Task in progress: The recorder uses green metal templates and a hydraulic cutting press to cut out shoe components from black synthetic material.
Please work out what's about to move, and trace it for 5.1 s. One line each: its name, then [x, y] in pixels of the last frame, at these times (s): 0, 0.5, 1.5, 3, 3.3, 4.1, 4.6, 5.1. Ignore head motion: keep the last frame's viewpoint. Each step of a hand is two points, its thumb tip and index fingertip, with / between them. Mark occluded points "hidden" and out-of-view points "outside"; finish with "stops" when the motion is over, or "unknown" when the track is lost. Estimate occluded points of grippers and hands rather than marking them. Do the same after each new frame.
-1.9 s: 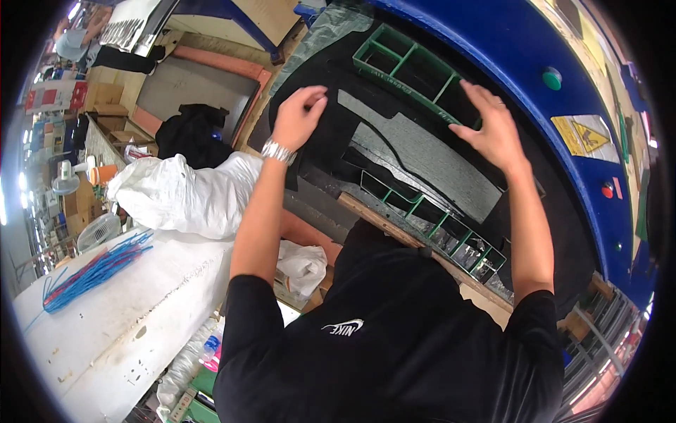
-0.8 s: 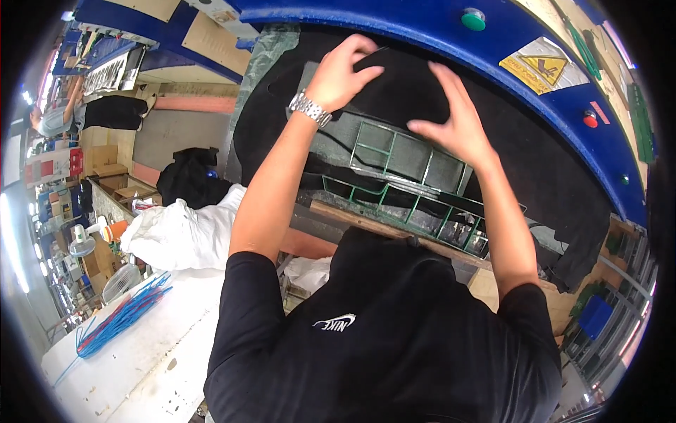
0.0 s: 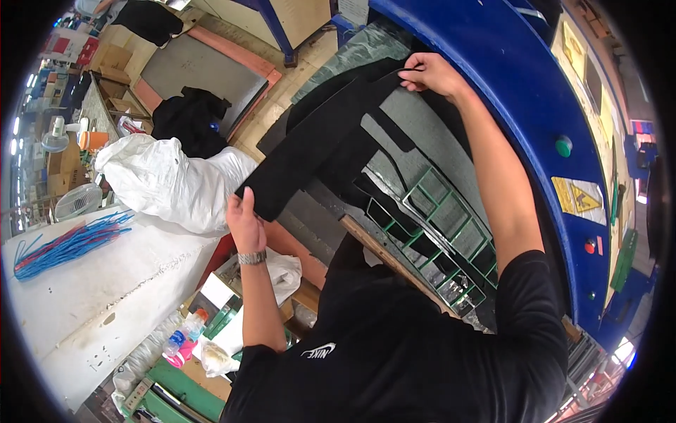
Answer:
black cut fabric piece: [317, 132] [332, 129] [362, 322] [301, 397] [328, 390] [337, 389] [337, 394] [337, 395]
left hand: [247, 187]/[248, 188] [281, 201]/[278, 197] [359, 281]/[376, 229] [350, 370]/[347, 364] [369, 365]/[370, 361] [374, 364]/[374, 360] [374, 368]/[377, 364] [380, 358]/[377, 355]
right hand: [401, 74]/[404, 76] [386, 76]/[399, 67] outside/[294, 421] [250, 407]/[248, 404] [290, 395]/[288, 392] [312, 392]/[311, 390] [313, 398]/[311, 398] [329, 329]/[325, 325]

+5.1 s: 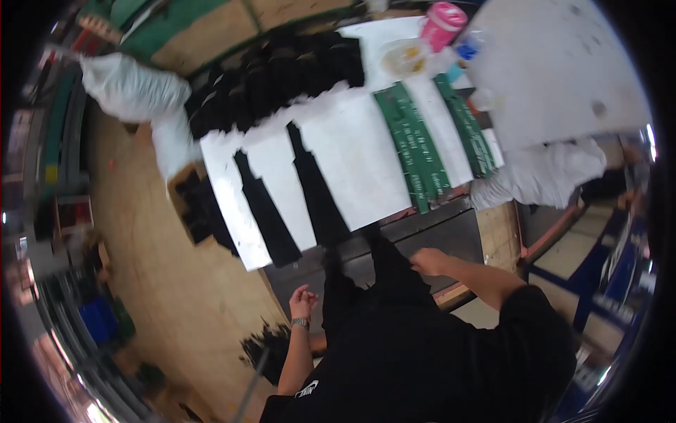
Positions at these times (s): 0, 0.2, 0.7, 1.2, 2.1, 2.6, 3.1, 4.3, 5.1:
green metal cutting die: [499, 410] [499, 410] [499, 410] [499, 410] [499, 410] [492, 384] [487, 384] [559, 371] [564, 329]
green metal cutting die: [498, 405] [498, 405] [498, 405] [498, 405] [498, 405] [498, 405] [500, 387] [543, 398] [575, 344]
left hand: [304, 289]/[306, 285] [300, 262]/[305, 259] [381, 258]/[378, 261] [471, 334]/[469, 332] [480, 386]/[482, 388] [454, 380]/[454, 391] [456, 372]/[457, 388] [534, 372]/[540, 357] [540, 343]/[545, 329]
right hand: [412, 268]/[415, 264] [464, 280]/[467, 277] [436, 403]/[438, 405] [412, 416]/[405, 419] [456, 392]/[455, 394] [463, 365]/[460, 364] [461, 362]/[457, 361] [524, 397]/[515, 399] [556, 339]/[549, 344]

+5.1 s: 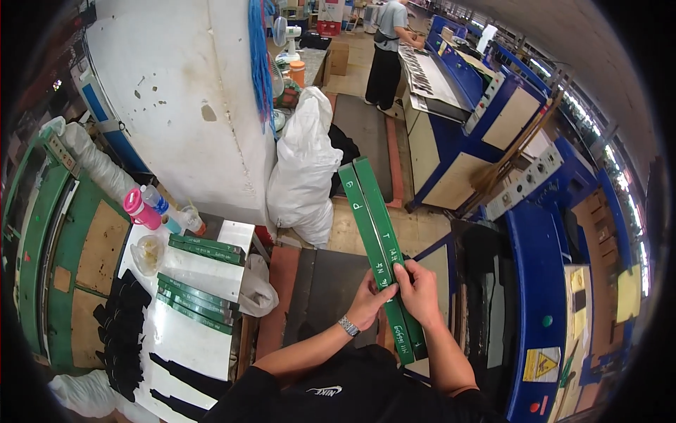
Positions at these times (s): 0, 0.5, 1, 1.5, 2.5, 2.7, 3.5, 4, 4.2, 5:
green metal cutting die: [375, 259] [347, 235] [343, 240] [353, 242] [231, 273] [219, 275] [190, 286] stops
green metal cutting die: [392, 254] [362, 202] [374, 210] [379, 222] [226, 264] [215, 267] [193, 279] stops
green metal cutting die: [207, 245] [207, 245] [207, 245] [207, 245] [207, 245] [207, 245] [207, 245] [206, 249] [208, 249] [289, 303]
green metal cutting die: [205, 253] [205, 253] [205, 253] [205, 253] [205, 253] [205, 253] [205, 253] [209, 259] [211, 260] [288, 316]
left hand: [395, 287]/[390, 268] [367, 259]/[358, 245] [351, 261]/[344, 254] [350, 261]/[342, 256] [229, 327]/[232, 326] [220, 362]/[226, 362] [249, 375]/[254, 375] [239, 380]/[244, 381] [239, 379]/[244, 380] [204, 340]/[206, 338]
right hand: [397, 266]/[402, 277] [360, 242]/[360, 244] [346, 248]/[346, 249] [358, 242]/[359, 243] [238, 264]/[240, 264] [221, 271]/[224, 271] [193, 268]/[194, 260] [205, 254]/[212, 253] [206, 259]/[209, 260] [297, 328]/[306, 323]

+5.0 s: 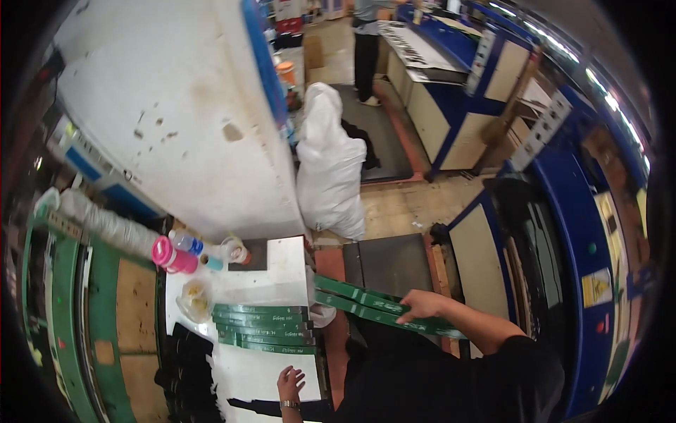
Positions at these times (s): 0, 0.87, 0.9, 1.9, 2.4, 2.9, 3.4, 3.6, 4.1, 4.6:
green metal cutting die: [382, 302] [533, 330] [532, 331] [513, 341] [504, 345] [519, 351] [540, 358] [540, 360] [555, 365] [566, 401]
green metal cutting die: [378, 315] [522, 336] [521, 337] [503, 344] [496, 346] [501, 364] stops
left hand: [292, 369]/[291, 366] [491, 287]/[496, 272] [495, 285]/[500, 270] [488, 276]/[490, 272] [509, 278]/[509, 277] [514, 277]/[512, 276] [533, 312]/[533, 306] [526, 323]/[537, 310] [562, 336]/[573, 338] [539, 337]/[549, 331]
right hand: [398, 323]/[401, 315] [531, 361]/[529, 358] [531, 362]/[529, 360] [510, 356]/[508, 356] [503, 356]/[501, 356] [522, 351]/[521, 356] [534, 372]/[536, 373] [529, 381]/[536, 379] [547, 404]/[531, 397] [577, 405]/[583, 405]

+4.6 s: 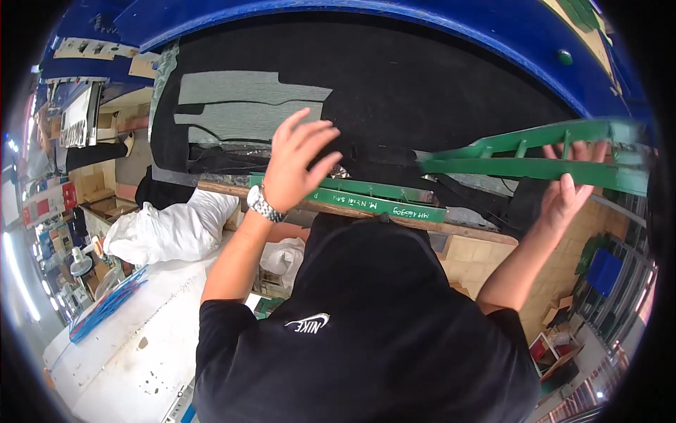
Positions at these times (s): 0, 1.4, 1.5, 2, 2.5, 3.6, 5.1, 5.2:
green metal cutting die: [533, 153] [415, 120] [416, 122] [415, 121] [415, 127] [412, 123] [416, 116] [416, 116]
green metal cutting die: [359, 200] [359, 200] [359, 200] [359, 200] [359, 200] [359, 200] [372, 197] [385, 194]
left hand: [334, 158]/[335, 135] [325, 137]/[313, 89] [325, 136]/[315, 88] [325, 137]/[312, 88] [309, 139]/[304, 89] [310, 142]/[304, 95] [362, 203]/[356, 199] [369, 201]/[364, 197]
right hand: [565, 168]/[586, 130] [499, 152]/[508, 142] [498, 157]/[507, 148] [500, 156]/[508, 150] [499, 162]/[508, 153] [500, 147]/[506, 140] [434, 221]/[444, 196] [450, 216]/[465, 190]

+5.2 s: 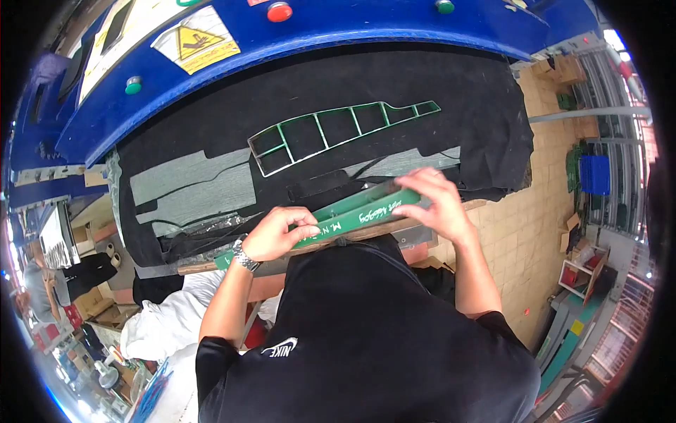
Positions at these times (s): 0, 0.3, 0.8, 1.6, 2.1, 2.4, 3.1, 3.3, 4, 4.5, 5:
green metal cutting die: [327, 220] [389, 178] [383, 120] [367, 92] [380, 89] [380, 90] [375, 63] hidden hidden hidden hidden
sliding press tray with wooden edge: [327, 241] [327, 241] [327, 241] [327, 241] [327, 241] [327, 241] [342, 207] [333, 186] [313, 133] [319, 125] [328, 184]
large black material sheet: [327, 93] [327, 93] [327, 93] [327, 93] [327, 93] [327, 93] [341, 122] [331, 106] [317, 89] [322, 82] [315, 114]
left hand: [318, 232]/[313, 230] [369, 183]/[367, 188] [315, 82]/[306, 66] [290, 122]/[280, 116] [281, 120]/[272, 116] [280, 120]/[274, 118] [321, 187]/[318, 180] [331, 192]/[324, 182] [326, 144]/[319, 125] [326, 137]/[317, 120] [332, 184]/[324, 175]
right hand: [399, 213]/[401, 182] [414, 194]/[412, 185] [452, 141]/[449, 95] [426, 97]/[419, 69] [451, 88]/[451, 83] [453, 90]/[452, 84] [465, 69]/[465, 63] [465, 49]/[463, 46] [425, 123]/[430, 116] [418, 126]/[425, 111] [422, 172]/[429, 158]

